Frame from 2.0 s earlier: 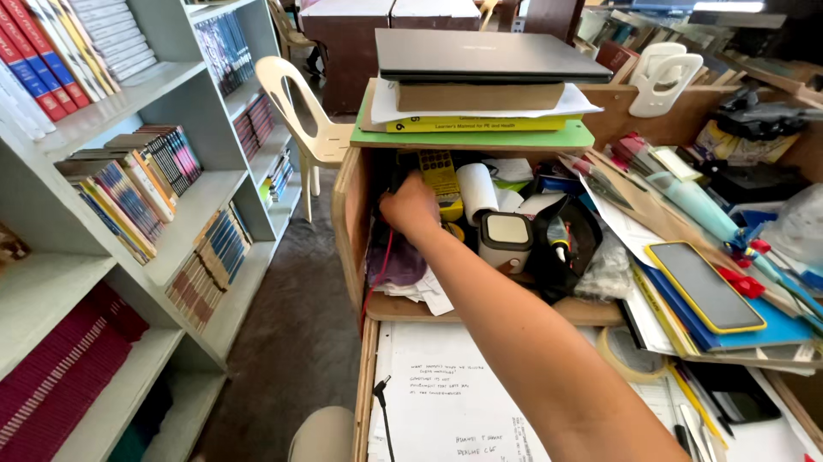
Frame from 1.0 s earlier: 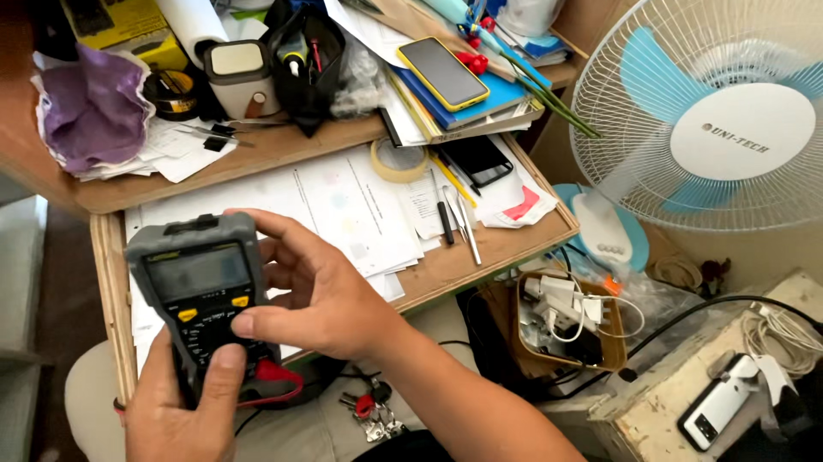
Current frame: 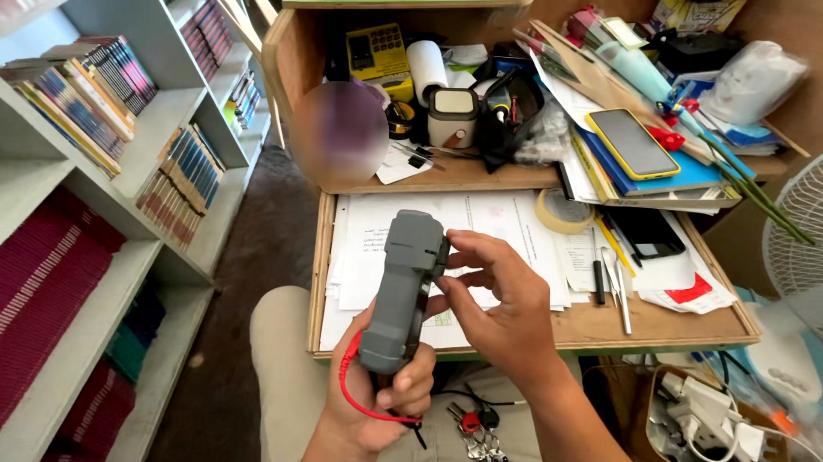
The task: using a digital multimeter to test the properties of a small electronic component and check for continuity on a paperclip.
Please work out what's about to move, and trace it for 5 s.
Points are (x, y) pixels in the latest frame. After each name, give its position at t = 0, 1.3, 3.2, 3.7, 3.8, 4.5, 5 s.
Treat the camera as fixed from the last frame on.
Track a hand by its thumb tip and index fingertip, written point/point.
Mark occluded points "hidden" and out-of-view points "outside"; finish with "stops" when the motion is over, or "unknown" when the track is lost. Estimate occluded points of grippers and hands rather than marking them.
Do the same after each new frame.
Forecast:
grey digital multimeter: (404, 293) (386, 275) (400, 227) stops
red and black test leads with probes: (366, 404) (418, 372) (437, 321) (437, 328) (437, 328) (402, 351) (368, 317)
black cable with angled barrel plug: hidden (343, 250) hidden hidden hidden (339, 348) (292, 302)
left hand: (378, 304)/(445, 302) (382, 298)/(399, 295) unknown
right hand: (441, 281)/(451, 244) (453, 260)/(429, 239) (418, 199)/(425, 184) (451, 402)/(453, 369) (426, 412)/(421, 362) (376, 364)/(374, 392) (405, 459)/(395, 448)

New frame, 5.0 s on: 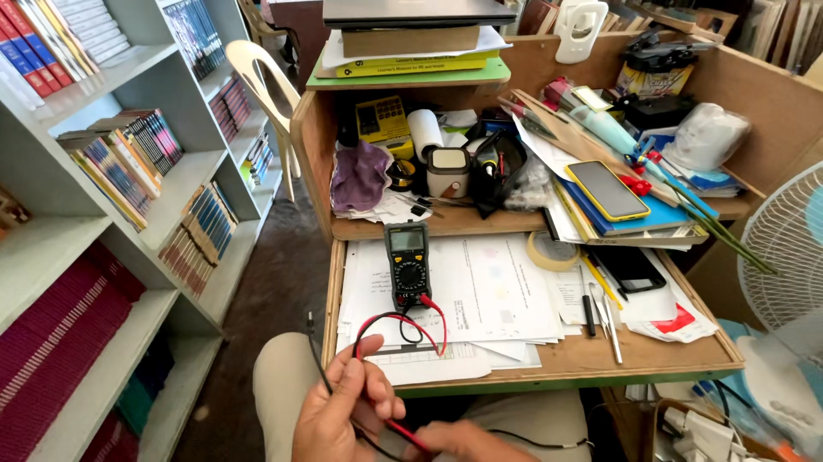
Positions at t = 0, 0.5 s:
red and black test leads with probes: (379, 340) (416, 377)
left hand: (353, 363)/(376, 340) (344, 366)/(362, 354)
right hand: outside (491, 384)/(477, 392)

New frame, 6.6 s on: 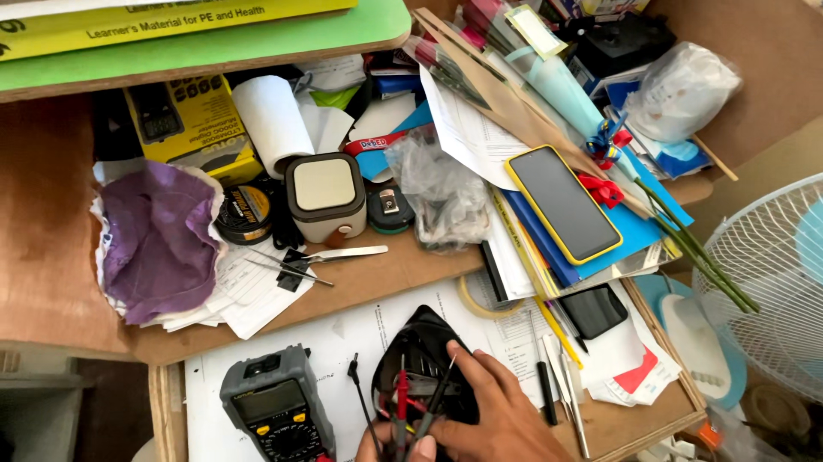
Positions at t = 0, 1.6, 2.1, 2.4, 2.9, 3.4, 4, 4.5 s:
red and black test leads with probes: hidden (390, 433) (396, 419) (400, 410) (407, 395) (422, 385) (403, 367) (404, 371)
black cable with angled barrel plug: hidden (341, 389) (344, 381) (346, 376) (349, 366) (363, 363) (327, 346) (426, 409)
black zippered tool pouch: (422, 372) (459, 362) (465, 378) (469, 377) (469, 372) (488, 377) (486, 362) (468, 355)
right hand: (442, 449)/(432, 434) (429, 425)/(444, 397) (488, 385)/(462, 341) (498, 379)/(470, 368) (483, 396)/(472, 412) (527, 392)/(498, 393) (502, 398)/(485, 376) (476, 353)/(462, 330)

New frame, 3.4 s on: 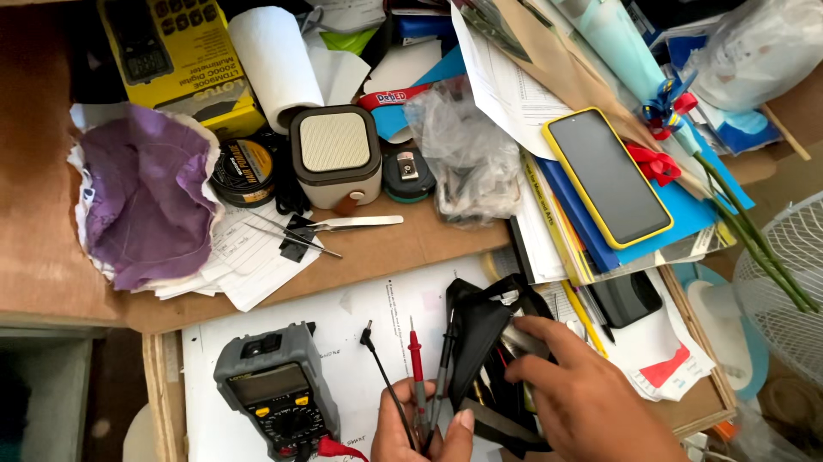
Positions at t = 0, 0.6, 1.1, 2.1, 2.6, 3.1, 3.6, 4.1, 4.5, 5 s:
red and black test leads with probes: (430, 366) (411, 349) (415, 357) stops
black cable with angled barrel plug: (368, 340) (329, 323) (434, 398) (434, 398) (434, 398) (434, 398) (434, 398) hidden hidden hidden
black zippered tool pouch: (499, 359) (498, 345) (481, 340) (491, 358) (491, 358) (491, 358) (491, 358) (501, 361) (498, 364) (485, 371)
purple and white cloth: (148, 196) (148, 196) (148, 196) (87, 133) (108, 133) (113, 157) (147, 195) stops
flat silver tweezers: (356, 222) (356, 222) (356, 222) (356, 222) (356, 222) (341, 218) (597, 268) (509, 343) (504, 354) hidden
thin pointed metal tweezers: (294, 235) (294, 235) (294, 235) (294, 235) (294, 235) (310, 225) (598, 282) (503, 354) hidden hidden
left hand: (469, 413)/(438, 397) (431, 395)/(415, 356) (394, 298)/(396, 281) (69, 153)/(71, 114) (99, 194)/(124, 172) (170, 211)/(181, 211) (219, 295)/(203, 252) (460, 345)/(449, 342) (451, 335)/(428, 369) (449, 362)/(428, 401)
right hand: (543, 382)/(512, 381) (516, 387)/(498, 363) (494, 344)/(480, 318) (300, 193)/(287, 173) (328, 221)/(303, 199) (358, 238)/(343, 213) (595, 289)/(586, 267) (549, 385)/(537, 361) (530, 384)/(527, 350) (547, 379)/(533, 363)

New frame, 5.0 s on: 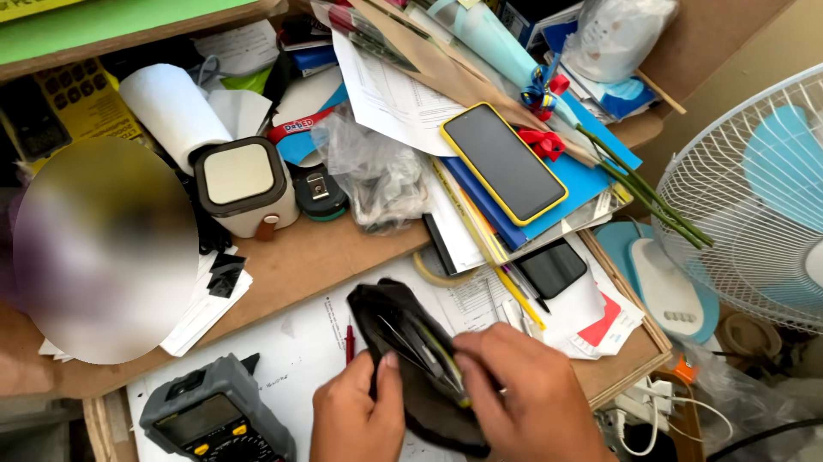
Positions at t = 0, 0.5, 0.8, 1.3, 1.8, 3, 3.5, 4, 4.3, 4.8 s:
black zippered tool pouch: (418, 362) (430, 350) (437, 343) (432, 346) (435, 340) (429, 342) (430, 348) (429, 318) (394, 298) (161, 262)
small bunch of wire-legged components and paperclips: hidden hidden hidden hidden hidden (455, 364) (385, 396) (353, 457) (359, 457) (369, 458)
left hand: (391, 361)/(374, 403) (435, 381)/(428, 376) (442, 358)/(457, 318) (456, 391)/(467, 337) (476, 347)/(472, 355) (471, 368)/(477, 329) (377, 379)/(374, 392) (346, 434)/(347, 447) (371, 451)/(370, 449) (383, 456)/(377, 452)
right hand: (465, 355)/(453, 344) (480, 311)/(469, 298) (502, 322)/(489, 296) (505, 323)/(496, 305) (506, 324)/(496, 304) (532, 356)/(524, 337) (468, 431)/(451, 361) (483, 333)/(478, 326) (441, 302)/(436, 297) (212, 247)/(210, 242)

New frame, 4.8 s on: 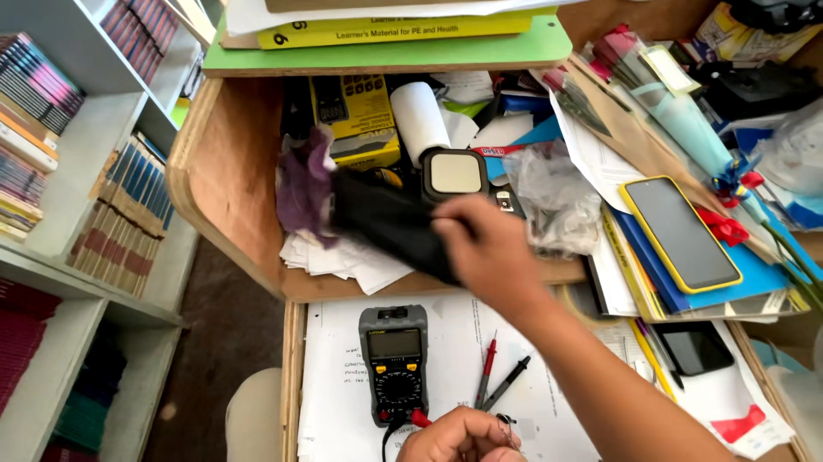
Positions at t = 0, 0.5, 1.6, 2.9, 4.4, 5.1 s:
small bunch of wire-legged components and paperclips: (501, 447) (505, 453) outside outside outside outside
left hand: (516, 450)/(509, 445) (497, 445)/(504, 429) outside outside outside outside
right hand: (447, 225)/(445, 222) (529, 322)/(523, 315) outside outside outside outside

